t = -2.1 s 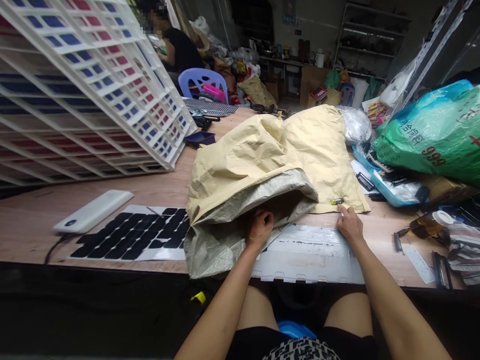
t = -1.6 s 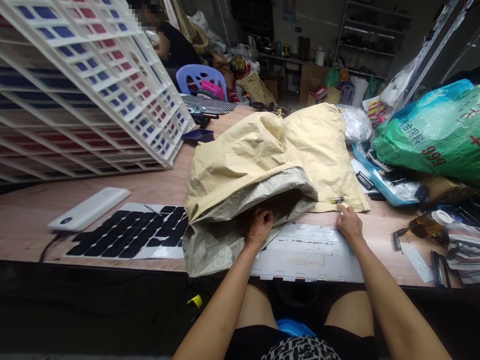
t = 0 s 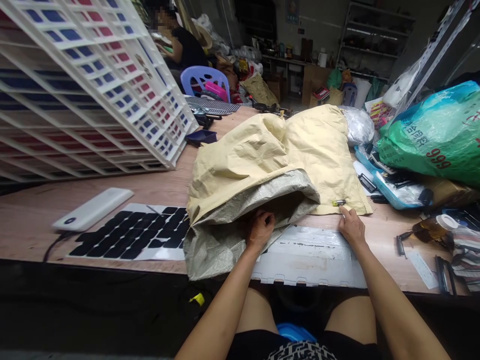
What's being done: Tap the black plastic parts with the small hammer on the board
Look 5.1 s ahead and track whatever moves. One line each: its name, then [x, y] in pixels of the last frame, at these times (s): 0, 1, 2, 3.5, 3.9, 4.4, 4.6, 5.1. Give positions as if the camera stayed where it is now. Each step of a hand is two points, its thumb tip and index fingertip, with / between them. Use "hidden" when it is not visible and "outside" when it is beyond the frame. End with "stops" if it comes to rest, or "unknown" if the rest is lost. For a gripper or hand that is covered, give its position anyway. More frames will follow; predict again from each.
left hand: [272, 216]/[275, 216] [272, 216]/[275, 216] [272, 214]/[274, 216] [285, 219]/[273, 208] stops

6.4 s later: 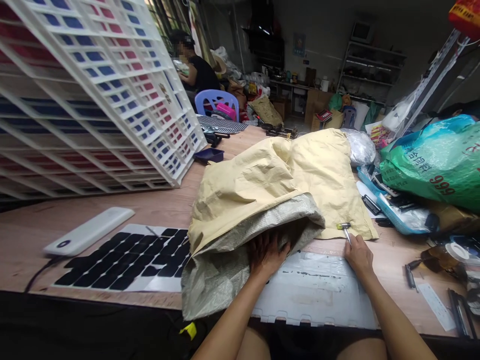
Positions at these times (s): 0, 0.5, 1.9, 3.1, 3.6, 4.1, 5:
small hammer: [348, 240] [349, 239] [350, 239] [350, 238] [384, 248] stops
right hand: [349, 241]/[348, 236] [349, 240]/[348, 236] [350, 239]/[348, 235] [350, 239]/[348, 235] [381, 244]/[377, 246] [379, 245]/[378, 245] [375, 248]/[375, 243]

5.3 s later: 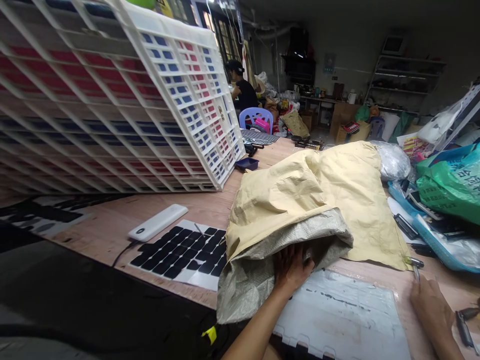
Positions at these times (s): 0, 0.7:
right hand: [412, 283]/[412, 276] [412, 267]/[412, 265]

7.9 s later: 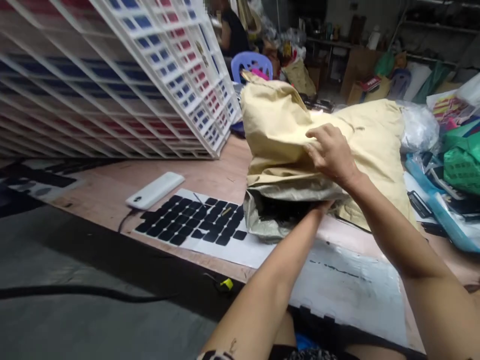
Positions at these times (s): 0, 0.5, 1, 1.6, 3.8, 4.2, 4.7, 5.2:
yellow sack with grey lining: [285, 155] [292, 161] [294, 165] [296, 158] hidden [300, 156] [312, 156] [312, 156]
pile of black plastic parts: [283, 210] [292, 216] [304, 225] [304, 225] [320, 217] [323, 224] stops
right hand: [309, 151]/[307, 142] [324, 182]/[318, 169] [335, 226]/[329, 207] [330, 218]/[326, 212] unknown

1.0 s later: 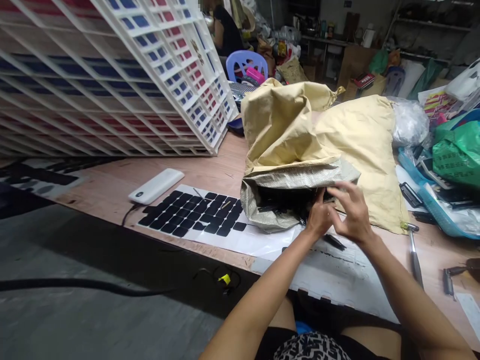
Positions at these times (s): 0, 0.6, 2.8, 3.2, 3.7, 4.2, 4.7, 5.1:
small hammer: [414, 257] [414, 257] [414, 257] [414, 257] [414, 257] [414, 257] [422, 268] [425, 271]
yellow sack with grey lining: [289, 155] [292, 150] hidden [295, 148] [306, 148] [306, 147] [298, 151] [298, 151]
pile of black plastic parts: [293, 205] [293, 205] [315, 204] [318, 211] [314, 212] [314, 212] [314, 212] [320, 214]

